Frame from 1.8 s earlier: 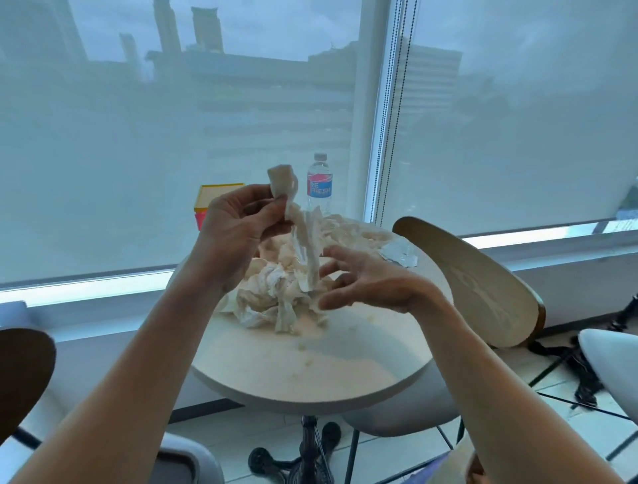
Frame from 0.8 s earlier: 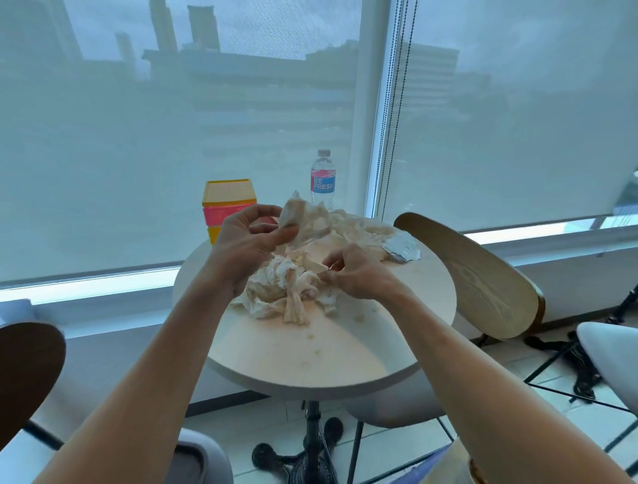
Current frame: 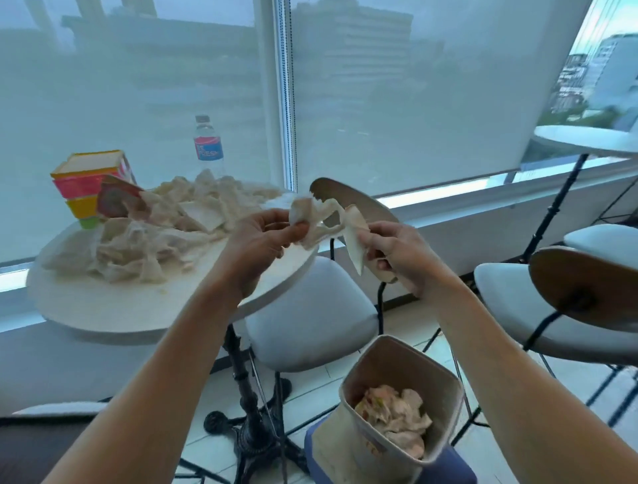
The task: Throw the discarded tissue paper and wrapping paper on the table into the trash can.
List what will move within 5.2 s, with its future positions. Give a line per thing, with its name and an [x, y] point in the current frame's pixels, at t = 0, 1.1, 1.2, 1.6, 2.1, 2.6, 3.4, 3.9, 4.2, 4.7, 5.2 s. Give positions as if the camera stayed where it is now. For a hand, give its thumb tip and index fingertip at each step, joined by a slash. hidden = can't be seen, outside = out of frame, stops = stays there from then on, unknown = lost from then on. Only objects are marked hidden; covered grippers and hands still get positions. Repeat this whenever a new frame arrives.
orange and silver foil wrapper: [281, 203] [281, 203] [281, 203] [281, 203] [273, 203] [201, 158] [151, 168] [182, 177] [248, 198] [370, 276] [394, 356]
crumpled white tissue: hidden hidden hidden hidden hidden hidden [206, 170] [223, 163] [299, 196] [405, 330] [440, 447]
left hand: [306, 228]/[305, 225] [373, 314]/[367, 306] [356, 285]/[349, 277] [259, 210]/[256, 207] [217, 196]/[216, 192] [199, 151]/[206, 154] [150, 158]/[147, 158] [181, 167]/[178, 167] [246, 190]/[244, 189] [371, 270]/[370, 267] [398, 355]/[393, 351]
right hand: [355, 233]/[352, 235] [382, 289]/[376, 288] [357, 269]/[352, 267] [278, 214]/[281, 204] [283, 208]/[276, 206] [201, 165]/[200, 158] [210, 169]/[208, 153] [248, 151]/[242, 150] [326, 188]/[315, 187] [419, 307]/[410, 309] [429, 348]/[415, 339]

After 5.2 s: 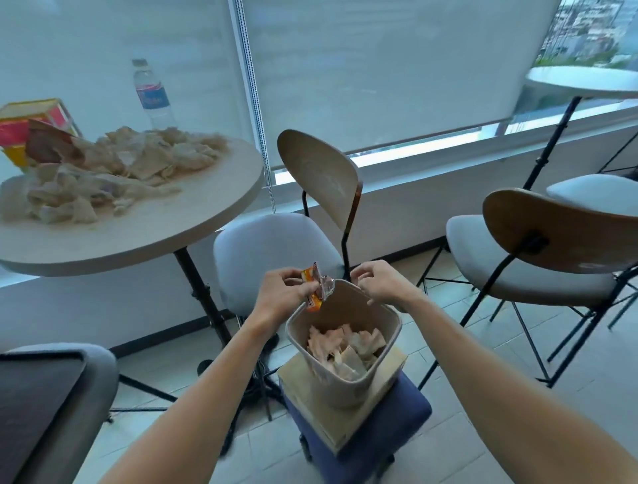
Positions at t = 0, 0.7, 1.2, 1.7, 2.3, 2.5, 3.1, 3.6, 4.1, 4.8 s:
small white tissue scrap: hidden hidden hidden hidden [54, 110] [42, 118] [40, 140] [184, 163] [300, 234] hidden
torn white tissue: hidden hidden hidden [87, 210] [87, 210] [87, 210] [101, 137] [281, 183] [346, 305] hidden
left hand: [320, 285]/[315, 281] [230, 221]/[230, 216] [138, 171]/[134, 166] [87, 156]/[81, 153] [66, 125]/[73, 121] [54, 129]/[53, 130] [53, 140]/[53, 144] [189, 158]/[193, 166] [302, 239]/[304, 243] [301, 245]/[303, 235]
right hand: [360, 282]/[350, 276] [267, 237]/[261, 232] [189, 175]/[184, 174] [135, 189]/[137, 183] [65, 116]/[68, 114] [83, 128]/[86, 131] [136, 117]/[128, 115] [303, 167]/[287, 164] [358, 283]/[346, 284] [313, 213]/[302, 210]

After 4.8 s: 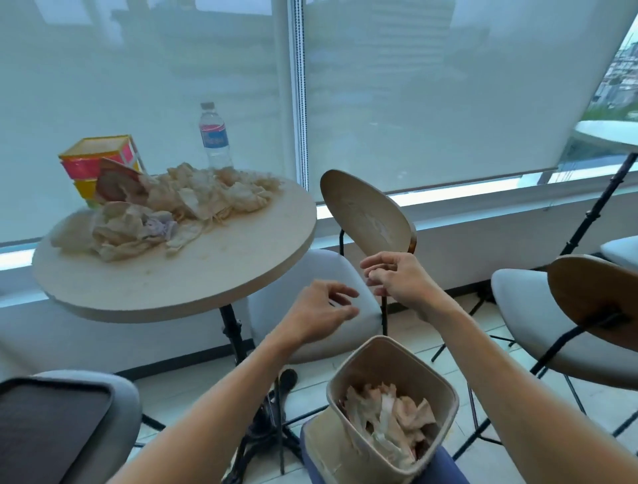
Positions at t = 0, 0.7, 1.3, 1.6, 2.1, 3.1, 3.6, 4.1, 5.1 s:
small tissue wad: hidden [245, 189] [176, 155] [146, 148] [149, 154] [353, 246] [388, 351] hidden hidden
small white tissue scrap: hidden hidden hidden hidden [202, 156] [388, 296] hidden hidden hidden
left hand: [360, 306]/[360, 294] [183, 166]/[182, 161] [172, 145]/[177, 139] [150, 146]/[147, 147] [152, 153]/[151, 155] [360, 237]/[356, 242] [394, 352]/[383, 341] [357, 277]/[352, 271] [181, 163]/[181, 163]
right hand: [372, 270]/[361, 266] [232, 202]/[245, 186] [181, 157]/[194, 150] [182, 162]/[194, 158] [199, 152]/[199, 154] [389, 284]/[388, 281] [417, 340]/[405, 324] [356, 262]/[348, 255] [206, 182]/[210, 182]

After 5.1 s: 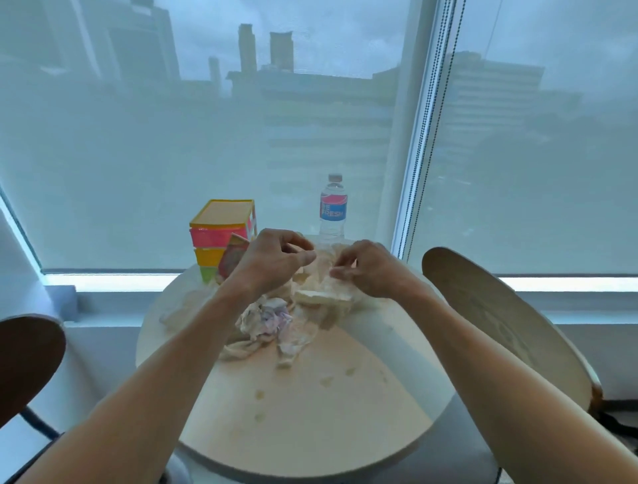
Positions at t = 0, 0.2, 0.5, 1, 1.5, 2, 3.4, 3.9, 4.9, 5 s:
flat folded napkin: [323, 295] [323, 295] [323, 295] [344, 306] [395, 314] [561, 467] hidden hidden hidden hidden
thin torn white tissue: hidden [347, 285] [347, 285] [380, 267] [466, 307] outside hidden hidden hidden hidden
left hand: [315, 253]/[314, 252] [325, 252]/[323, 247] [331, 273]/[333, 256] [346, 284]/[340, 279] [386, 297]/[382, 295] [556, 429]/[526, 417] [471, 384]/[447, 393] [339, 307]/[328, 309] [333, 225]/[332, 219] [334, 228]/[332, 223]
right hand: [332, 272]/[335, 272] [334, 250]/[337, 247] [353, 302]/[344, 281] [393, 252]/[387, 251] [509, 302]/[501, 298] outside [483, 371]/[464, 369] [362, 286]/[363, 266] [372, 286]/[367, 265] [378, 285]/[368, 266]

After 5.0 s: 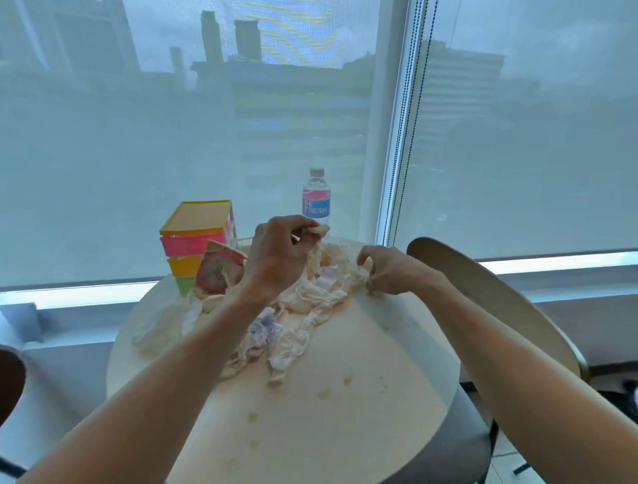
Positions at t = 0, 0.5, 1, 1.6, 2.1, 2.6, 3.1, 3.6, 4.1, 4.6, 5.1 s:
narrow tissue scrap: [317, 234] [345, 250] [504, 350] outside outside hidden hidden hidden hidden hidden hidden
white tissue piece: [363, 269] [382, 235] [580, 326] outside hidden hidden hidden hidden hidden hidden hidden
crumpled beige tissue: hidden hidden hidden hidden hidden hidden hidden [371, 258] [354, 234] [343, 235] [392, 267]
crumpled white tissue: hidden hidden hidden hidden hidden hidden hidden hidden [369, 277] [360, 273] [423, 274]
left hand: [322, 227]/[319, 221] [348, 245]/[348, 241] [504, 331]/[518, 328] outside outside [575, 438]/[546, 407] [380, 288]/[372, 281] [341, 256]/[335, 247] [352, 230]/[349, 234] [349, 228]/[341, 233] [395, 261]/[387, 268]
right hand: [369, 283]/[358, 263] [405, 227]/[400, 232] [584, 306]/[621, 318] outside outside [566, 433]/[547, 416] [418, 278]/[408, 271] [382, 256]/[377, 250] [363, 235]/[351, 229] [371, 267]/[372, 271] [423, 257]/[423, 270]

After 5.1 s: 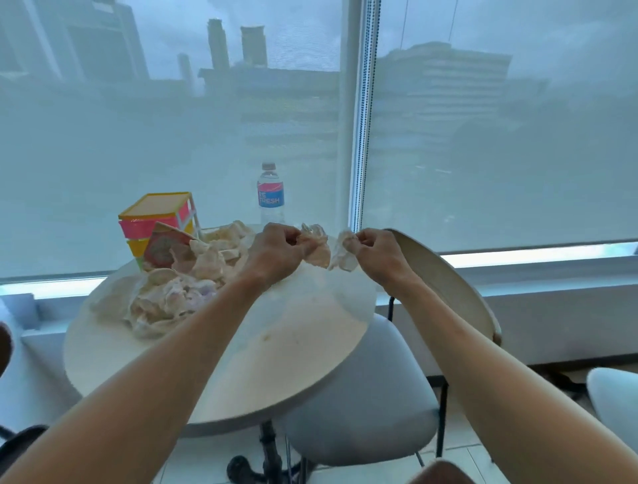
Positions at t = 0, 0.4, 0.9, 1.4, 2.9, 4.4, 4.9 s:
crumpled beige tissue: [315, 245] [389, 312] outside hidden hidden hidden hidden
crumpled white tissue: [343, 251] [440, 343] outside hidden hidden hidden hidden
long twisted white tissue: [224, 312] [224, 312] [224, 312] [224, 312] [178, 246] [344, 323] [460, 478]
ragged white tissue: hidden hidden hidden hidden hidden [401, 350] outside
left hand: [317, 240]/[312, 246] [391, 304]/[382, 320] outside outside/[411, 479] [169, 242]/[178, 241] [350, 318]/[348, 322] outside
right hand: [345, 237]/[347, 249] [434, 320]/[448, 340] outside [425, 420]/[424, 423] [170, 236]/[175, 230] [390, 329]/[393, 321] outside

